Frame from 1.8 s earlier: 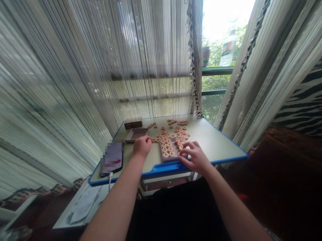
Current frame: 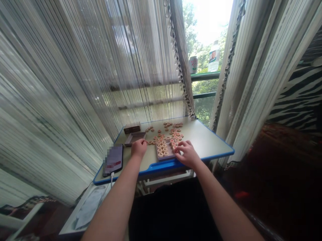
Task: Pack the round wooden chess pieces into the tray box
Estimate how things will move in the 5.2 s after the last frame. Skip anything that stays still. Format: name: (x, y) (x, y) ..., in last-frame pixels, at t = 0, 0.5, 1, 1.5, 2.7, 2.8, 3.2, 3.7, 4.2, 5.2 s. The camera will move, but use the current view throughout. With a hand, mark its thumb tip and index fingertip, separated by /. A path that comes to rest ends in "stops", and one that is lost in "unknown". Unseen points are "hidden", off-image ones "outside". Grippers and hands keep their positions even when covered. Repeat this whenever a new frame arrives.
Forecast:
left hand: (144, 142)/(147, 143) (145, 143)/(149, 143) (148, 140)/(149, 142) (156, 126)/(156, 129) (155, 126)/(155, 133) (155, 126)/(154, 132) (154, 125)/(153, 132) (155, 125)/(154, 132) (158, 127)/(157, 132) (151, 140)/(151, 146)
right hand: (176, 153)/(175, 154) (177, 152)/(175, 152) (179, 145)/(175, 144) (172, 125)/(168, 124) (169, 133)/(169, 133) (168, 134)/(169, 134) (169, 135)/(168, 136) (171, 130)/(168, 129) (178, 137)/(177, 135) (177, 153)/(176, 154)

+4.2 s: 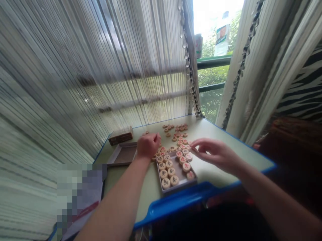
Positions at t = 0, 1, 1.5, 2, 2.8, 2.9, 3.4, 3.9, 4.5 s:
left hand: (158, 135)/(156, 142) (148, 159)/(149, 168) (152, 160)/(152, 168) (154, 160)/(153, 169) (155, 160)/(155, 168) (155, 161)/(154, 168) (148, 155)/(149, 165) (157, 140)/(159, 136) (157, 137)/(149, 133)
right hand: (194, 154)/(190, 150) (195, 181)/(193, 182) (195, 179)/(192, 178) (195, 180)/(194, 179) (195, 180)/(193, 178) (195, 181)/(193, 177) (196, 177)/(193, 176) (176, 136)/(172, 134) (176, 140)/(176, 133)

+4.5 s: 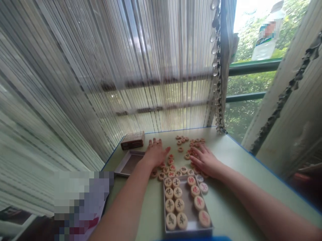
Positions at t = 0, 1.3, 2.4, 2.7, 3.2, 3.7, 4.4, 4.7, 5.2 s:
round wooden chess piece with red character: hidden hidden hidden (170, 154) (179, 158) (183, 165) (186, 183) stops
left hand: (168, 149)/(161, 142) (169, 147)/(170, 141) (169, 159)/(170, 160) (171, 157)/(171, 155) (183, 165)/(183, 159) (185, 171)/(185, 165) (175, 150)/(173, 150) stops
right hand: (190, 156)/(191, 147) (196, 144)/(193, 147) (201, 160)/(190, 157) (199, 162)/(189, 159) (186, 170)/(178, 162) (184, 173)/(181, 167) (187, 189)/(184, 185) stops

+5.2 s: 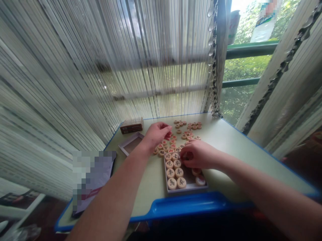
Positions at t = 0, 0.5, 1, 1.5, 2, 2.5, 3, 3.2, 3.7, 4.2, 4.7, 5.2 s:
left hand: (172, 127)/(171, 129) (171, 129)/(170, 131) (173, 129)/(171, 131) (176, 125)/(172, 132) (172, 119)/(174, 131) (175, 143)/(177, 141) (171, 142)/(173, 141) (169, 138)/(173, 136) (172, 137)/(175, 136) (161, 137)/(165, 133) (164, 137)/(168, 135) (172, 137)/(175, 137)
right hand: (185, 161)/(180, 159) (185, 161)/(181, 159) (186, 161)/(181, 158) (184, 159)/(183, 159) (184, 159)/(180, 156) (190, 138)/(187, 137) (192, 134)/(191, 133) (196, 133)/(195, 130) (194, 135)/(193, 130) (197, 135)/(195, 135) (187, 143)/(185, 141) (188, 142)/(184, 140)

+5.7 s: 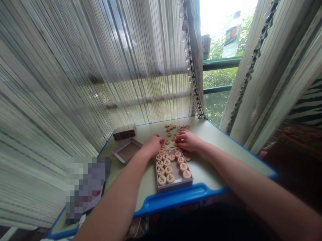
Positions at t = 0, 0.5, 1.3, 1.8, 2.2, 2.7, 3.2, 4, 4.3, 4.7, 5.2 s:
round wooden chess piece with black character: hidden hidden hidden hidden (154, 139) (169, 137) (174, 139) (172, 153) stops
left hand: (160, 143)/(165, 142) (156, 143)/(162, 137) (149, 157)/(155, 140) (154, 143)/(157, 139) (157, 141)/(158, 138) (170, 138)/(172, 137) (167, 133)/(167, 135) (163, 137)/(160, 141) stops
right hand: (177, 144)/(175, 143) (176, 142)/(175, 140) (175, 142)/(174, 135) (177, 139)/(175, 137) (175, 139)/(174, 138) (173, 138)/(170, 137) (174, 142)/(174, 139) (172, 159)/(174, 155) (172, 158)/(173, 155) (174, 162)/(169, 152) (174, 159)/(171, 156)

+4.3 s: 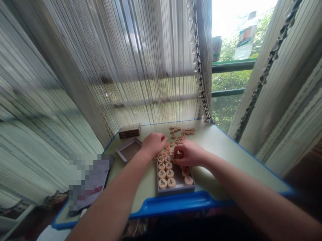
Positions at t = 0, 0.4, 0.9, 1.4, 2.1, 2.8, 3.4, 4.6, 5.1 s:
left hand: (167, 139)/(164, 142) (167, 138)/(164, 142) (168, 139)/(164, 142) (168, 138)/(164, 142) (167, 139)/(164, 142) (161, 145)/(163, 144) (161, 146)/(164, 146) (173, 135)/(173, 135) (173, 135)/(172, 137)
right hand: (174, 161)/(176, 157) (176, 165)/(172, 155) (177, 162)/(174, 158) (176, 162)/(174, 158) (177, 160)/(173, 157) (188, 140)/(186, 141) (188, 139)/(187, 140) (185, 134)/(184, 135) (178, 146)/(174, 145)

